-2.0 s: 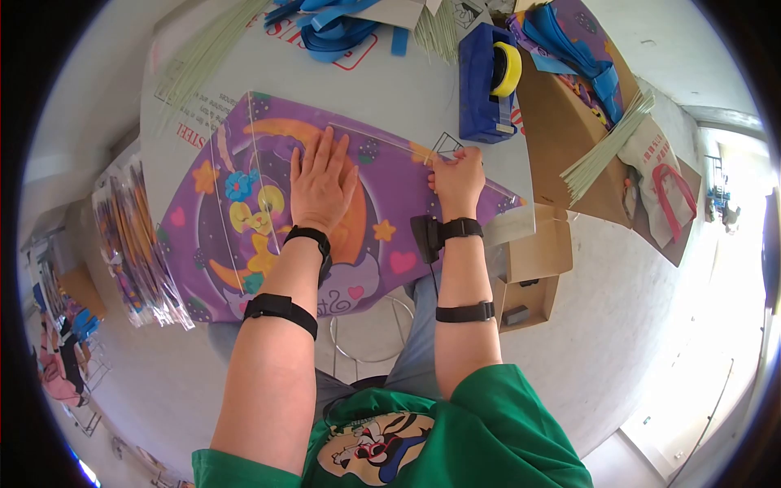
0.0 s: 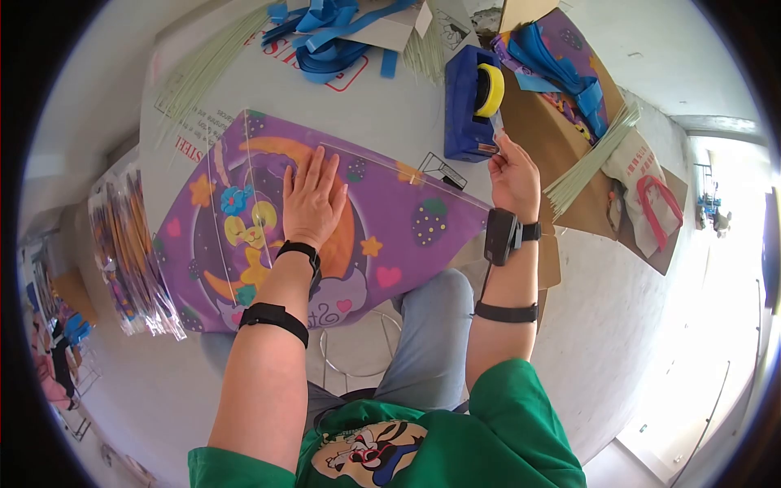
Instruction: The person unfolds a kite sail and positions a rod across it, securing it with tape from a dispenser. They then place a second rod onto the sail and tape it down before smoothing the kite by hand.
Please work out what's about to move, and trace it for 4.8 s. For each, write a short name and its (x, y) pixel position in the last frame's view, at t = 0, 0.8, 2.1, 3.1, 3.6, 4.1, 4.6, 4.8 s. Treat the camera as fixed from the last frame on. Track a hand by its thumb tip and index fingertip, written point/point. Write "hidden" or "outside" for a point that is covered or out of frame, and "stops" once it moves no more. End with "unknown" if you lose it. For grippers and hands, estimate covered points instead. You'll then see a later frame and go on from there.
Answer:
right hand: (505, 139)/(502, 141) (465, 181)/(464, 181) (409, 175)/(424, 175) (403, 167)/(428, 164) (404, 174)/(436, 175) (405, 173)/(435, 172) (370, 204)/(385, 165) (359, 200)/(374, 159)

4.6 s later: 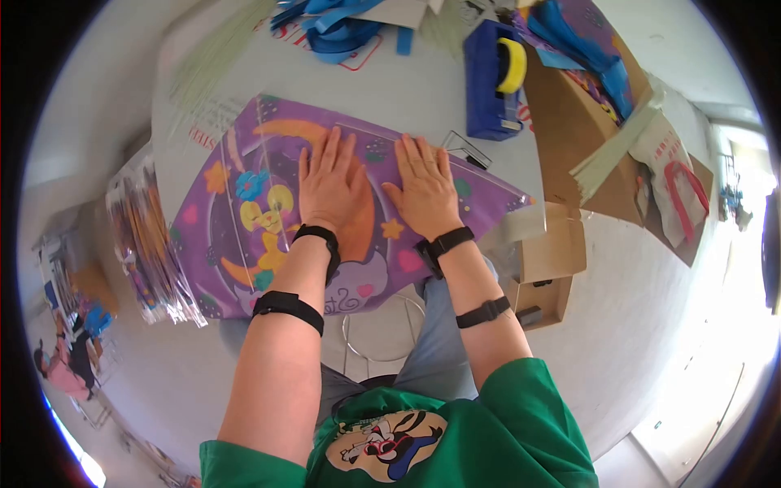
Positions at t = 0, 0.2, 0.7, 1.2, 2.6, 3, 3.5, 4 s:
purple cartoon kite sail: (284, 220) (284, 220) (284, 220) (304, 234) (317, 238) (317, 238) (317, 238) (312, 245)
thin white kite rod: (229, 207) (229, 207) (229, 207) (229, 207) (266, 200) (258, 240) (326, 430) (225, 301)
left hand: (361, 169)/(352, 136) (360, 168)/(349, 134) (362, 169)/(349, 135) (253, 235)/(239, 231) (249, 247)/(242, 250) (234, 287)/(230, 290) (249, 406)/(245, 404) (202, 324)/(200, 321)
right hand: (389, 184)/(403, 144) (378, 181)/(392, 138) (450, 196)/(475, 165) (478, 227)/(504, 202) (500, 237)/(525, 210) (488, 278)/(487, 248) (488, 446)/(449, 425) (322, 293)/(306, 264)

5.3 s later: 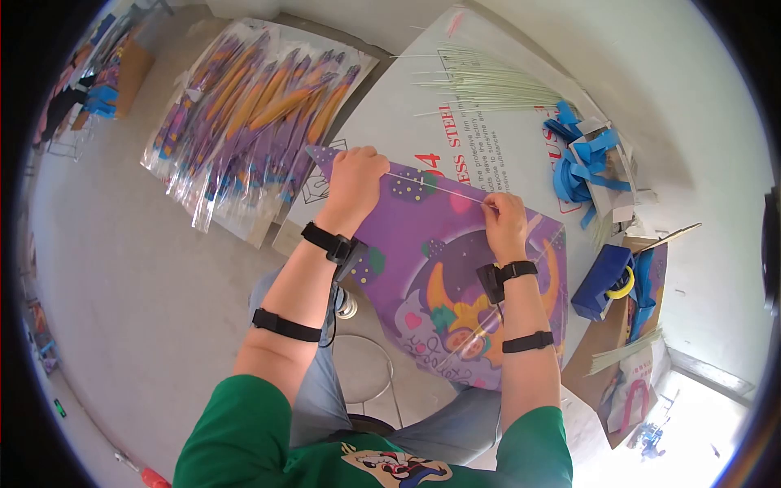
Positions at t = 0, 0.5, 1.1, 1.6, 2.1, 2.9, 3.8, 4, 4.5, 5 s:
left hand: (377, 173)/(383, 174) (418, 187)/(419, 186) (421, 189)/(423, 180) stops
right hand: (485, 207)/(489, 202) (487, 208)/(489, 204) (488, 204)/(489, 201) (489, 202)/(489, 199) (477, 198)/(476, 196) (471, 197)/(471, 194) (469, 195)/(470, 193) (471, 197)/(473, 188) (452, 216)/(463, 192) (451, 215)/(462, 192)

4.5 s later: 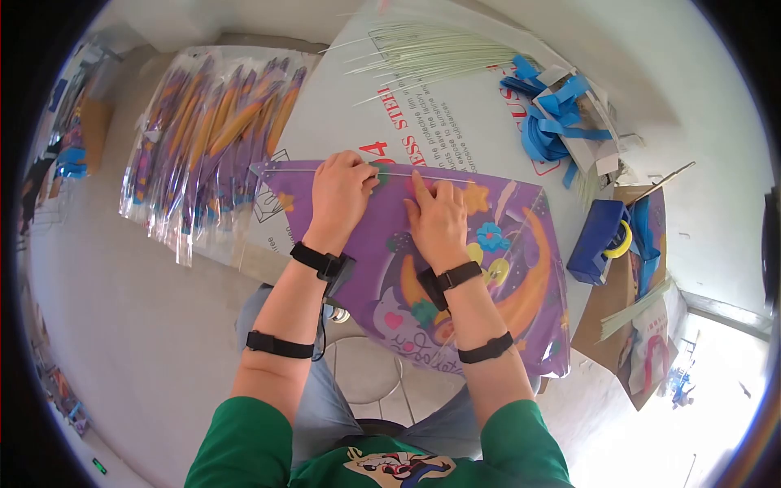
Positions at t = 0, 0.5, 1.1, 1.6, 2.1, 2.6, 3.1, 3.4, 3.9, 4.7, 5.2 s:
right hand: (411, 204)/(417, 175) (410, 202)/(416, 175) (408, 203)/(415, 175) (467, 211)/(474, 190) (605, 275)/(601, 272) (598, 281)/(596, 278) (575, 284)/(573, 283) (469, 216)/(465, 209) (387, 169)/(400, 164) (387, 167)/(405, 163) (385, 174)/(408, 175)

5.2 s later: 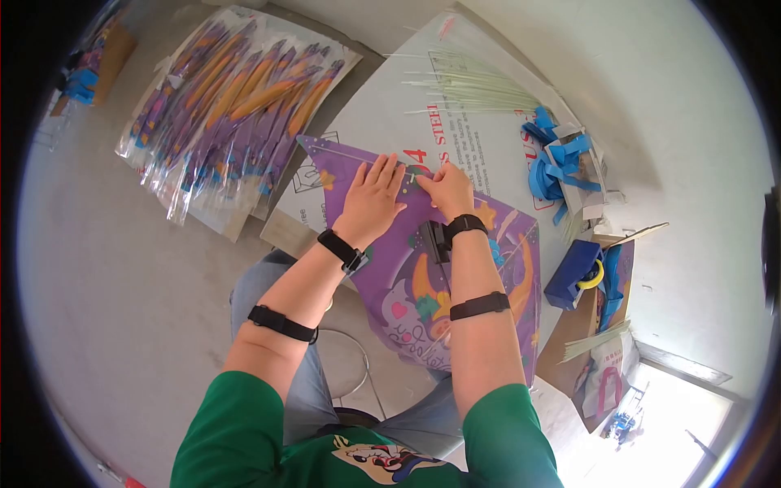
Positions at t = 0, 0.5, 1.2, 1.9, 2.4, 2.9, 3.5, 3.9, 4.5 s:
long strip of clear tape: hidden hidden (581, 291) (527, 388) (530, 405) (519, 394) (523, 367) (518, 378) (445, 340)
right hand: (418, 179)/(436, 185) (444, 198)/(454, 197) (575, 294)/(570, 296) (508, 411)/(505, 413) (497, 437)/(494, 440) (474, 437)/(472, 440) (469, 435)/(466, 435) (471, 442)/(470, 442) (513, 390)/(512, 387)

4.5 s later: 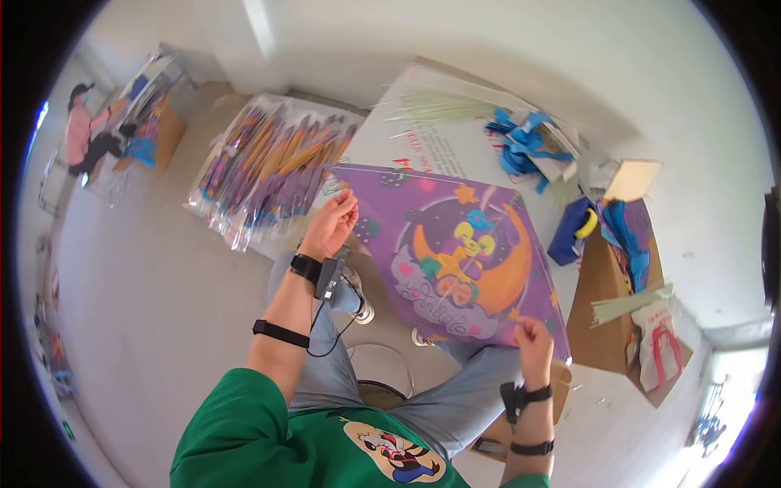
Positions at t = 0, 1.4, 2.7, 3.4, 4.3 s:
long strip of clear tape: (421, 259) (412, 171) stops
left hand: (352, 197)/(350, 193) (334, 161)/(333, 163) stops
right hand: (518, 327)/(517, 325) (494, 188)/(497, 184) (488, 190)/(495, 185) stops

